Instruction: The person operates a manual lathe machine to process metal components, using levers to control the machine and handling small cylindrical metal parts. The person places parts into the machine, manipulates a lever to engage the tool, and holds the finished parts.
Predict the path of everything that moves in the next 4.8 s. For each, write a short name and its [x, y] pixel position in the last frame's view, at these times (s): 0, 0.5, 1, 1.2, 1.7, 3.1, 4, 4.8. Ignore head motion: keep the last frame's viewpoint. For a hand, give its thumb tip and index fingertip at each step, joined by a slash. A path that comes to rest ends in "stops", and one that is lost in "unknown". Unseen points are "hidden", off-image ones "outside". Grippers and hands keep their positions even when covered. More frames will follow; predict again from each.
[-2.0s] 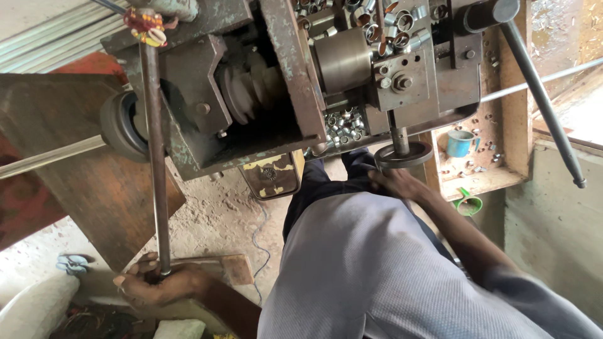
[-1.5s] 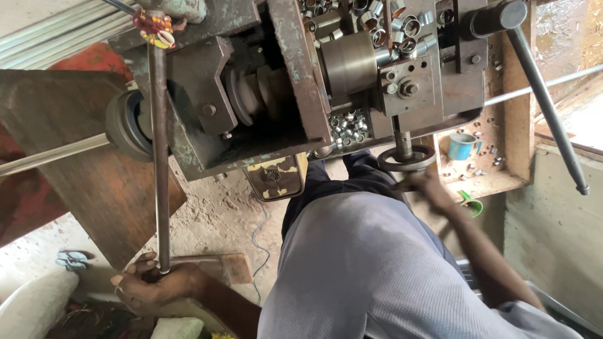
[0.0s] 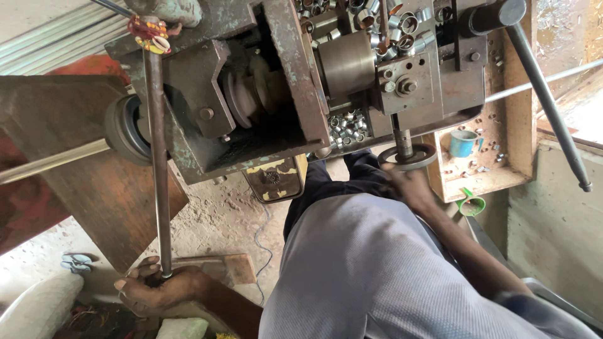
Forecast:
long steel lever with ball end: [158, 160] [155, 165] [161, 158] [163, 151] [174, 159] stops
round metal handwheel: [406, 157] [399, 164] [400, 162] [394, 170] stops
small shiny metal ring: hidden hidden hidden hidden hidden outside [475, 56] [431, 140]
left hand: [119, 287]/[145, 272] [113, 283]/[139, 269] [146, 272]/[169, 263] [178, 251]/[176, 245] [208, 236]/[184, 223] [212, 240]/[195, 234] [213, 242]/[198, 236] [214, 241]/[204, 235]
right hand: [392, 162]/[388, 173] [378, 178]/[374, 177] [383, 150]/[376, 145] [398, 155]/[405, 142] [434, 100]/[438, 97] [383, 10]/outside [478, 67]/[486, 58] [450, 141]/[445, 137]

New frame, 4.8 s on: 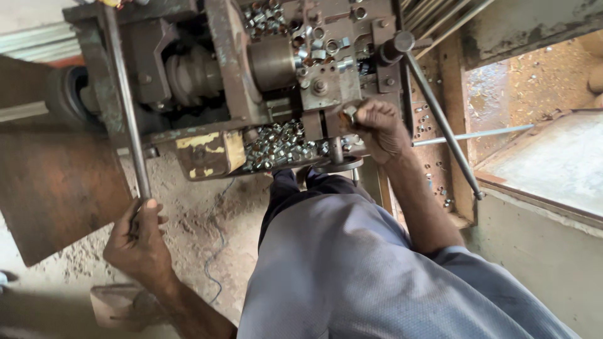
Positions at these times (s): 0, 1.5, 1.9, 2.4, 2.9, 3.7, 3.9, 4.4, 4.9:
small shiny metal ring: hidden [343, 44] [360, 68] [365, 107] [352, 113] [307, 120] [308, 122] [330, 114] [346, 123]
right hand: [363, 114]/[361, 114] [347, 43]/[346, 36] [363, 72]/[361, 75] [381, 111]/[369, 114] [371, 119]/[357, 119] [310, 135]/[338, 110] [309, 134]/[336, 103] [329, 125]/[339, 91] [346, 127]/[347, 116]

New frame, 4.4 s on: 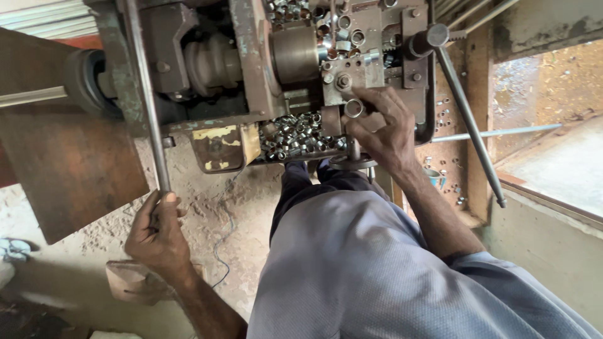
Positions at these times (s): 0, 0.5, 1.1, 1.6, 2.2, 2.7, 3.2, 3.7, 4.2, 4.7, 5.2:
long steel lever with ball end: [148, 104] [151, 104] [151, 98] [157, 97] [159, 98] [155, 97] [156, 101] [157, 99] [156, 99] [158, 95] [152, 94]
small shiny metal ring: [353, 108] [366, 116] stops
right hand: [350, 119]/[365, 83] [366, 120]/[367, 108] [380, 62]/[381, 35] [359, 38]/[358, 10] [354, 37]/[359, 2] [338, 43]/[331, 17] [337, 39]/[330, 27] [337, 22]/[326, 15] outside outside [376, 45]/[391, 29]

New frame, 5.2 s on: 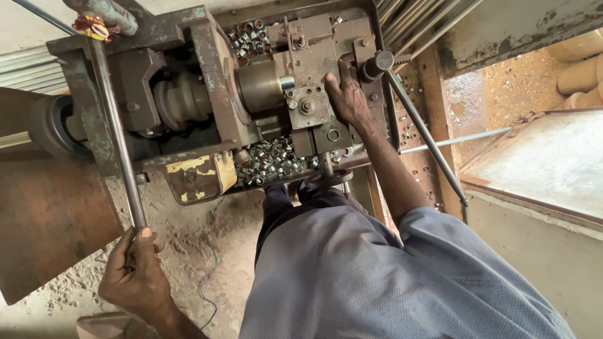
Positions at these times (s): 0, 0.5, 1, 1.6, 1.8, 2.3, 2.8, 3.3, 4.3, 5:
long steel lever with ball end: [119, 139] [115, 138] [115, 146] [117, 162] stops
small shiny metal ring: [334, 135] [334, 135] [330, 136] [328, 159] [326, 168] [335, 180] [319, 188] [299, 192] [245, 215] [253, 192]
orange plastic handle: hidden hidden hidden hidden hidden hidden hidden hidden [368, 154] [292, 191]
left hand: [145, 231]/[134, 227] [142, 232]/[129, 229] [121, 249]/[121, 248] [257, 207]/[248, 197] [306, 198]/[289, 174] [338, 192]/[329, 171] [323, 199]/[320, 174] [304, 199]/[297, 189] [254, 219]/[246, 207] [253, 206]/[246, 180]
right hand: [329, 75]/[342, 60] [344, 83]/[347, 75] [326, 148]/[330, 132] [332, 154]/[328, 154] [337, 164]/[327, 163] [346, 186]/[339, 182] [326, 197]/[320, 194] [368, 164]/[362, 175] [355, 161]/[363, 159] [307, 208]/[307, 187]

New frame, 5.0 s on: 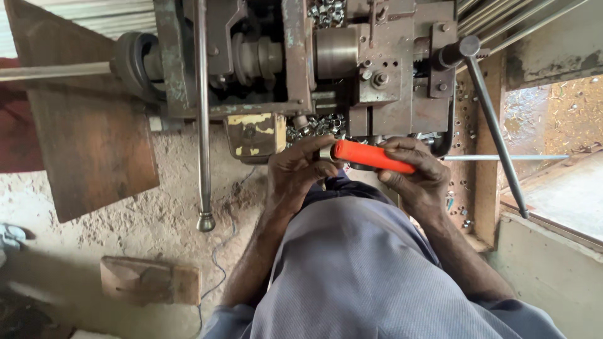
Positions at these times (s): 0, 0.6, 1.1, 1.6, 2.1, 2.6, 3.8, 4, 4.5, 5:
small shiny metal ring: [326, 152] [323, 150] [326, 153] [335, 150] [341, 155] [338, 156] [331, 165] [328, 170] [335, 183] [324, 175]
orange plastic handle: [372, 156] [361, 150] [366, 156] [374, 154] [379, 161] [373, 162] [363, 176] [360, 181] [358, 185] [342, 173]
left hand: [329, 164]/[327, 136] [331, 163]/[327, 138] [335, 166]/[329, 145] [343, 174]/[338, 137] [350, 170]/[347, 145] [347, 165]/[349, 148] [335, 171]/[339, 157] [334, 177]/[338, 162] [344, 190]/[341, 172] [334, 183]/[330, 168]
right hand: [384, 177]/[390, 154] [369, 162]/[370, 152] [362, 170]/[368, 155] [372, 169]/[375, 149] [382, 172]/[379, 153] [369, 179]/[365, 155] [356, 187]/[360, 166] [355, 191]/[358, 167] [353, 200]/[356, 172] [336, 179]/[336, 167]

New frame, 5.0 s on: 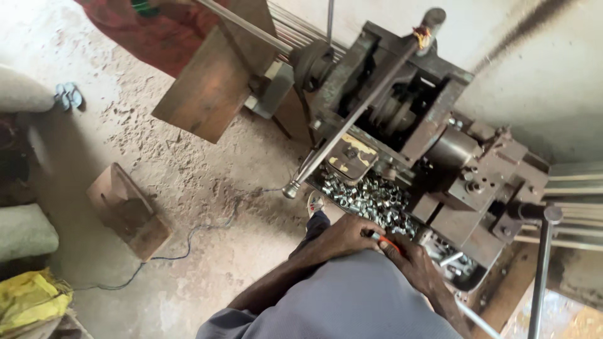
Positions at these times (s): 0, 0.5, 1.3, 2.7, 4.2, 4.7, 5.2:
long steel lever with ball end: [358, 113] [358, 113] [358, 113] [358, 113] [361, 91] [363, 90] [371, 94]
orange plastic handle: [390, 247] [389, 252] [456, 295] [436, 235] stops
left hand: [379, 248]/[382, 235] [379, 250]/[381, 236] [366, 209]/[363, 210] [267, 258]/[262, 256] [362, 174]/[344, 124] [357, 156]/[337, 117] [369, 171]/[361, 147]
right hand: [383, 247]/[386, 239] [389, 253]/[392, 245] [438, 289]/[451, 285] [481, 229]/[506, 239] unknown

